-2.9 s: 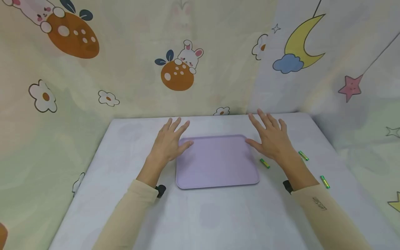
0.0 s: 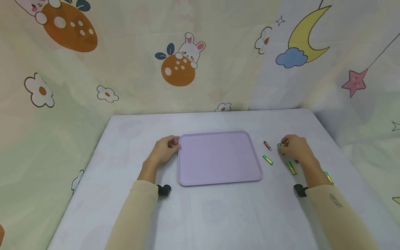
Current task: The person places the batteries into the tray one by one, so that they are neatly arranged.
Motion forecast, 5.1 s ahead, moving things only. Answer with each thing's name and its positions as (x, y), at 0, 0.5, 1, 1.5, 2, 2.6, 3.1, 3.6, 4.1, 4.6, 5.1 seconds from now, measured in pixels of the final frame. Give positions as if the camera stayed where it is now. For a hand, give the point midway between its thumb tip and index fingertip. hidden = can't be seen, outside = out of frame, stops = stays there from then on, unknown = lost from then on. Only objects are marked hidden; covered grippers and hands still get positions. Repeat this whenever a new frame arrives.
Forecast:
green and gold AA battery: (281, 149) (275, 143) (257, 138) (238, 138) (217, 144) (194, 155) (186, 159) (181, 161) stops
right hand: (284, 146) (277, 141) (260, 135) (240, 136) (219, 143) (194, 153) (185, 157) (186, 157) (209, 154) (236, 154) (257, 152)

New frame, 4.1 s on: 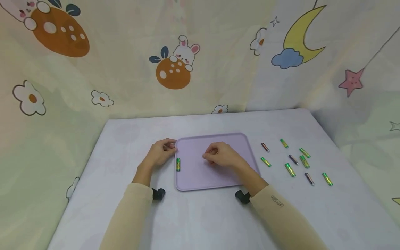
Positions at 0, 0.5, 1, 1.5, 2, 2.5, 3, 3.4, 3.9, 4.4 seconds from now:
green and gold AA battery: (304, 162) (304, 162) (304, 162) (304, 162) (304, 162) (304, 162) (304, 162) (303, 163) (295, 155) (270, 149)
right hand: (206, 157) (233, 157) (254, 154) (278, 153) (298, 153) (311, 155) (309, 159) (307, 161) (297, 152) (273, 146)

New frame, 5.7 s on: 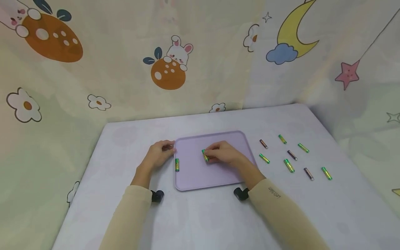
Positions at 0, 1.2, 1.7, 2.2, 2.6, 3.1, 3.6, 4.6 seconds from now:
green and gold AA battery: (206, 156) (181, 164) stops
green and gold AA battery: (289, 165) (289, 165) (289, 165) (289, 165) (289, 165) (289, 165) (289, 165) (278, 155)
right hand: (205, 154) (193, 161) (213, 156) (239, 149) (262, 150) (284, 153) (294, 159) (279, 154)

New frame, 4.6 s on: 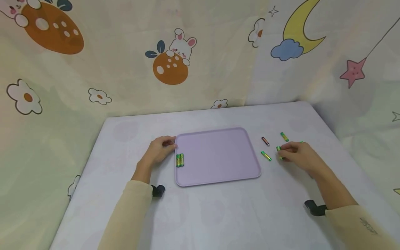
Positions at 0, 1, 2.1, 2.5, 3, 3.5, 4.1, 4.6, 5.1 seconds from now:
green and gold AA battery: (280, 153) (224, 150) (185, 161) stops
right hand: (281, 152) (225, 149) (188, 158) (196, 159) (214, 155) (232, 152) (261, 148) (287, 142) (306, 141)

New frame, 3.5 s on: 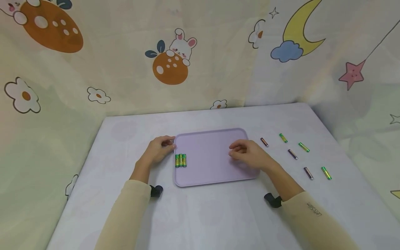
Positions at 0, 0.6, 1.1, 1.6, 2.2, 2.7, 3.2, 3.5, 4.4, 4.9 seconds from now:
slim green and gold battery: (304, 147) (304, 147) (304, 147) (304, 147) (302, 148) (297, 146) (274, 143) (252, 147) (205, 153) (188, 161)
right hand: (232, 153) (260, 149) (286, 144) (305, 142) (309, 145) (301, 146) (276, 142) (254, 146) (205, 153) (194, 159)

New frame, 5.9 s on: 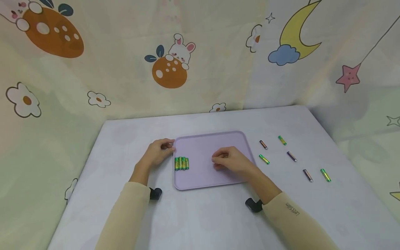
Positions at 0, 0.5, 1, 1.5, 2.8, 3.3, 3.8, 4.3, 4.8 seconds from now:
slim green and gold battery: (264, 159) (264, 159) (264, 159) (264, 159) (256, 153) (233, 152) (208, 158) (193, 162) (189, 163)
right hand: (214, 161) (232, 160) (250, 158) (266, 152) (258, 152) (235, 152) (209, 158) (196, 160) (198, 160)

